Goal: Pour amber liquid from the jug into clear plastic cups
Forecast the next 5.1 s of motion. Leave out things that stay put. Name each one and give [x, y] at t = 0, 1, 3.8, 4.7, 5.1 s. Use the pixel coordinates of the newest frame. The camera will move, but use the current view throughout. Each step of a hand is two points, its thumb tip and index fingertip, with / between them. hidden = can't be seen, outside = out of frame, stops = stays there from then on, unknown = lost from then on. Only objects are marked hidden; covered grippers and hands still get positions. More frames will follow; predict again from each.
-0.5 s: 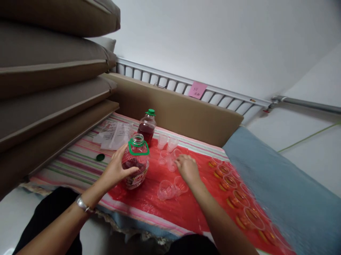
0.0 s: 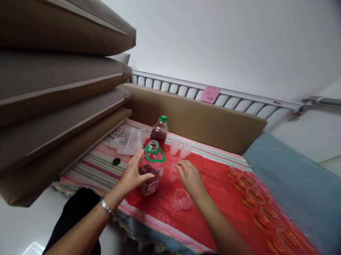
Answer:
open plastic jug with green handle: [151, 170] [140, 163] [147, 187] stops
left hand: [153, 173]/[145, 149] [123, 176]/[134, 182] [122, 173]/[118, 172] [122, 172]/[118, 171] [125, 173]/[117, 171]
right hand: [175, 166]/[174, 165] [162, 114]/[164, 132] [180, 200]/[173, 208] stops

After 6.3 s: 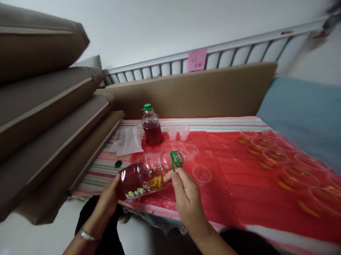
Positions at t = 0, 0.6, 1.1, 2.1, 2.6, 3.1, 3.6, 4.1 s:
open plastic jug with green handle: [148, 175] [136, 173] [132, 173] hidden hidden [137, 168] [129, 173] [133, 170]
clear plastic cup: [187, 185] [181, 187] [176, 189] [240, 162] [227, 136] stops
left hand: [123, 172]/[129, 173] [132, 175]/[126, 156] [138, 170]/[132, 148] unknown
right hand: [173, 173]/[168, 183] [145, 162]/[143, 174] [182, 189]/[180, 183] [243, 166]/[242, 172] [226, 135]/[227, 136] [202, 134]/[200, 132] [129, 165]/[136, 169] [131, 135]/[138, 146]

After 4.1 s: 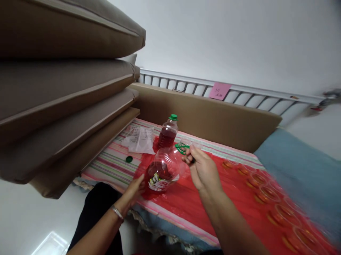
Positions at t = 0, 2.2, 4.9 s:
open plastic jug with green handle: [164, 170] [186, 188] [186, 185]
left hand: [145, 172]/[149, 179] [170, 185]/[161, 181] unknown
right hand: [193, 143]/[190, 153] [218, 191]/[208, 190] [217, 188]/[208, 189]

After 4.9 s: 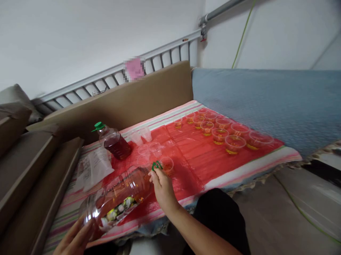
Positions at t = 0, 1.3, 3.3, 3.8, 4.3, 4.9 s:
open plastic jug with green handle: [119, 198] [121, 198] hidden hidden [86, 215] [117, 200]
clear plastic cup: [167, 166] [167, 166] [186, 131] stops
right hand: [153, 171]/[149, 177] [136, 177]/[134, 186] [185, 132]/[185, 133] [185, 131]/[186, 125] [75, 223]/[66, 214] [124, 199]/[124, 200]

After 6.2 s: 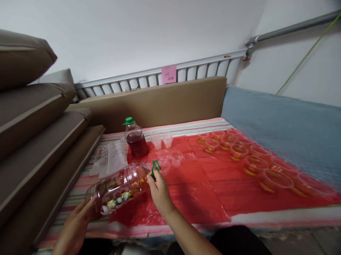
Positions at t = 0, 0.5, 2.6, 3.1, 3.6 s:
open plastic jug with green handle: [119, 188] [119, 188] [115, 188] [124, 190] [111, 208]
right hand: [150, 175]/[149, 180] [151, 172]/[150, 179] [149, 171]/[148, 178] [146, 166]/[144, 173] [118, 190]/[114, 201]

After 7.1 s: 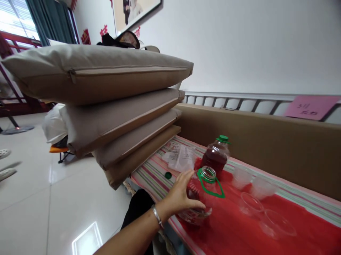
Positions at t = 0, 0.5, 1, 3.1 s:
open plastic jug with green handle: [198, 198] [197, 197] [200, 195] [225, 214]
left hand: [207, 213]/[195, 171] [207, 212]/[196, 171] [203, 200]/[196, 171] unknown

